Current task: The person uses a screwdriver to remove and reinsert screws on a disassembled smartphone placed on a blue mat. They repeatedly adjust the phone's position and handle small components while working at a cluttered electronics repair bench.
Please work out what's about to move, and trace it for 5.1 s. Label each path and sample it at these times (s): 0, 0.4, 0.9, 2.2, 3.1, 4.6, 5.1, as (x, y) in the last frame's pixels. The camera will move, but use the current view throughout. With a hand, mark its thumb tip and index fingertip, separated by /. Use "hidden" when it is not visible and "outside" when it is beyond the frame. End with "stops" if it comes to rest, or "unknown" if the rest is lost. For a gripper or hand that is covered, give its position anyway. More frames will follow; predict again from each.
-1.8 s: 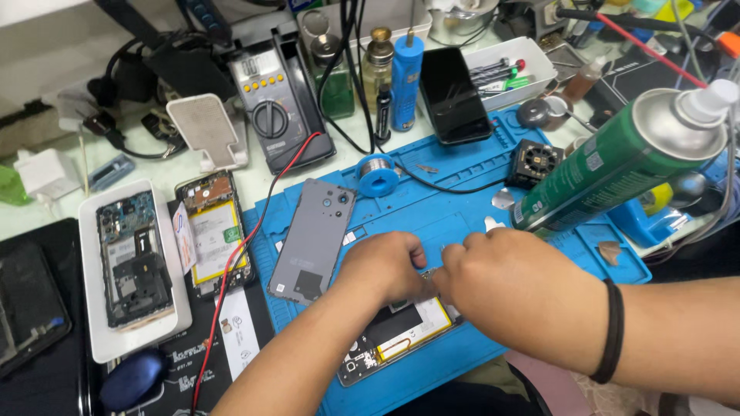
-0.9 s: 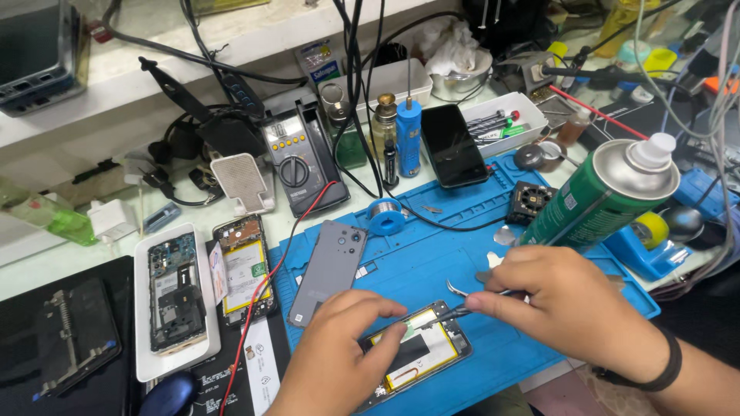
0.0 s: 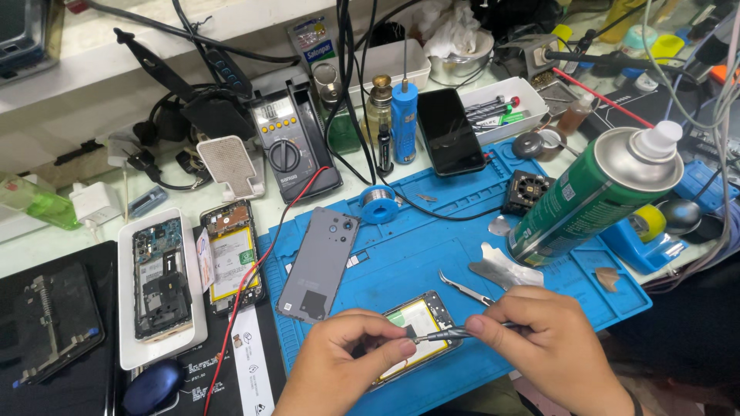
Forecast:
silver precision screwdriver: (462, 333) (465, 339) (492, 356) (473, 336) hidden (490, 318) (476, 350)
opened smartphone with yellow-edged battery and black frame: (399, 336) (399, 336) (399, 336) (393, 337) (391, 339) (376, 319) (376, 319)
left hand: (407, 351)/(402, 339) (405, 363)/(401, 353) (435, 402)/(425, 356) (446, 363)/(425, 282) (438, 368)/(428, 295) (428, 345)/(425, 329) (407, 375)/(398, 361)
right hand: (476, 328)/(485, 328) (480, 334)/(482, 334) (507, 351)/(508, 348) (488, 352)/(496, 336) (494, 357)/(492, 337) (500, 313)/(506, 319) (494, 342)/(494, 348)

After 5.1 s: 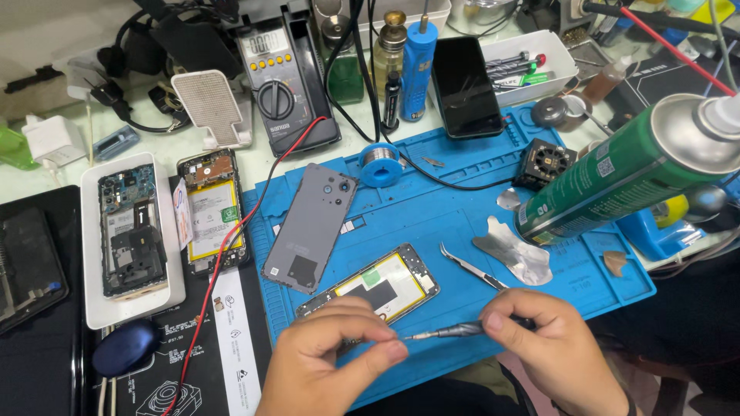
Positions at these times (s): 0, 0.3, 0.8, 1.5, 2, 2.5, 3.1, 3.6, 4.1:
silver precision screwdriver: (468, 329) (465, 377) (475, 374) (442, 283) (450, 280) (456, 278) (454, 280) (453, 283) (453, 340)
left hand: (397, 357)/(388, 342) (405, 410)/(396, 396) (397, 414)/(376, 362) (337, 369)/(255, 303) (335, 365)/(262, 304) (334, 362)/(260, 301) (334, 363)/(258, 305) (336, 367)/(263, 309) (388, 390)/(374, 364)
right hand: (488, 324)/(487, 329) (485, 377)/(482, 363) (499, 376)/(496, 356) (463, 301)/(455, 282) (452, 294)/(437, 269) (464, 292)/(472, 269) (461, 297)/(472, 273) (467, 301)/(476, 281) (470, 346)/(473, 331)

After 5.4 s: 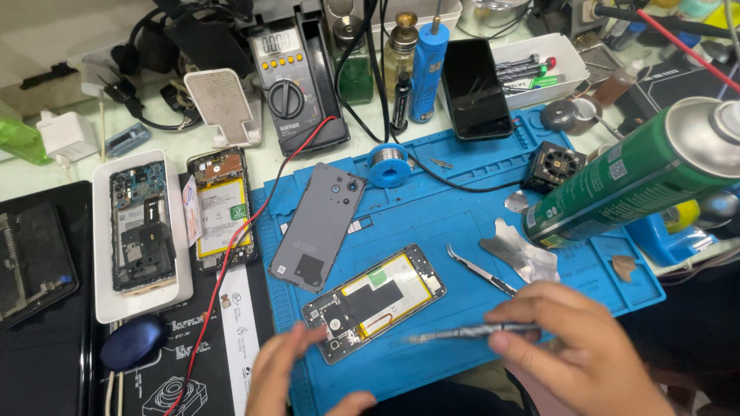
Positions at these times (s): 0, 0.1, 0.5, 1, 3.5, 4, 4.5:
silver precision screwdriver: (476, 332) (480, 287) (423, 238) (404, 237) hidden hidden hidden
opened smartphone with yellow-edged battery and black frame: (375, 303) (375, 303) (369, 304) (370, 301) (354, 298) (370, 302) (368, 303)
left hand: (353, 382)/(302, 322) (341, 378)/(260, 308) (336, 367)/(262, 295) (334, 364)/(273, 295) (333, 335)/(292, 278) (339, 364)/(284, 292) (337, 365)/(284, 298)
right hand: (497, 350)/(493, 326) (500, 311)/(500, 285) (433, 247)/(439, 231) (420, 241)/(409, 229) (406, 237)/(403, 228) (416, 237)/(413, 223) (408, 244)/(406, 224)

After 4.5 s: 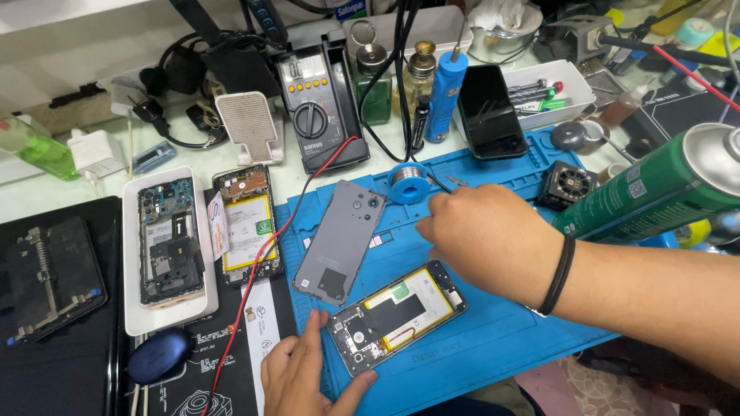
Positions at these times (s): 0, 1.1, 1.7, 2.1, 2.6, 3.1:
silver precision screwdriver: hidden (444, 228) (459, 225) stops
curved metal tweezers: (532, 310) (532, 310) (532, 310) (523, 277) (515, 272) (475, 257)
opened smartphone with yellow-edged battery and black frame: (395, 318) (400, 322) (397, 324) (382, 325) (405, 321) (406, 319)
left hand: (364, 382)/(310, 313) (357, 381)/(319, 318) (353, 373)/(293, 313) (326, 337)/(287, 292) (365, 376)/(303, 307) (366, 380)/(303, 307)
right hand: (442, 259)/(439, 240) (474, 224)/(457, 214) (483, 289)/(462, 271) (502, 301)/(499, 283) (495, 266)/(500, 252) (421, 305)/(418, 292)

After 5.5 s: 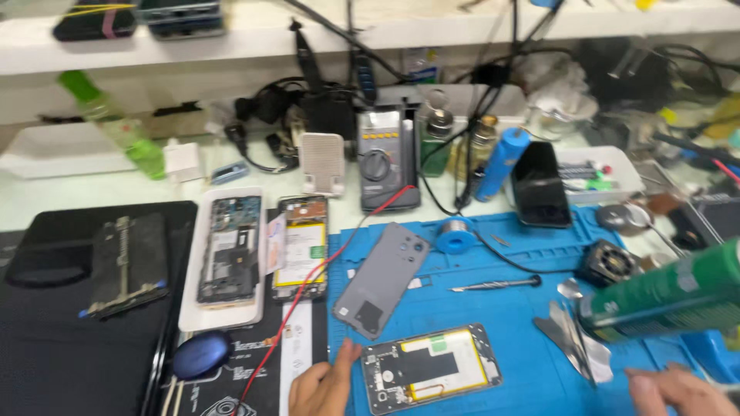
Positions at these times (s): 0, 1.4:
left hand: (351, 374)/(344, 332) (369, 368)/(334, 308)
right hand: (642, 368)/(642, 365) (646, 411)/(648, 401)

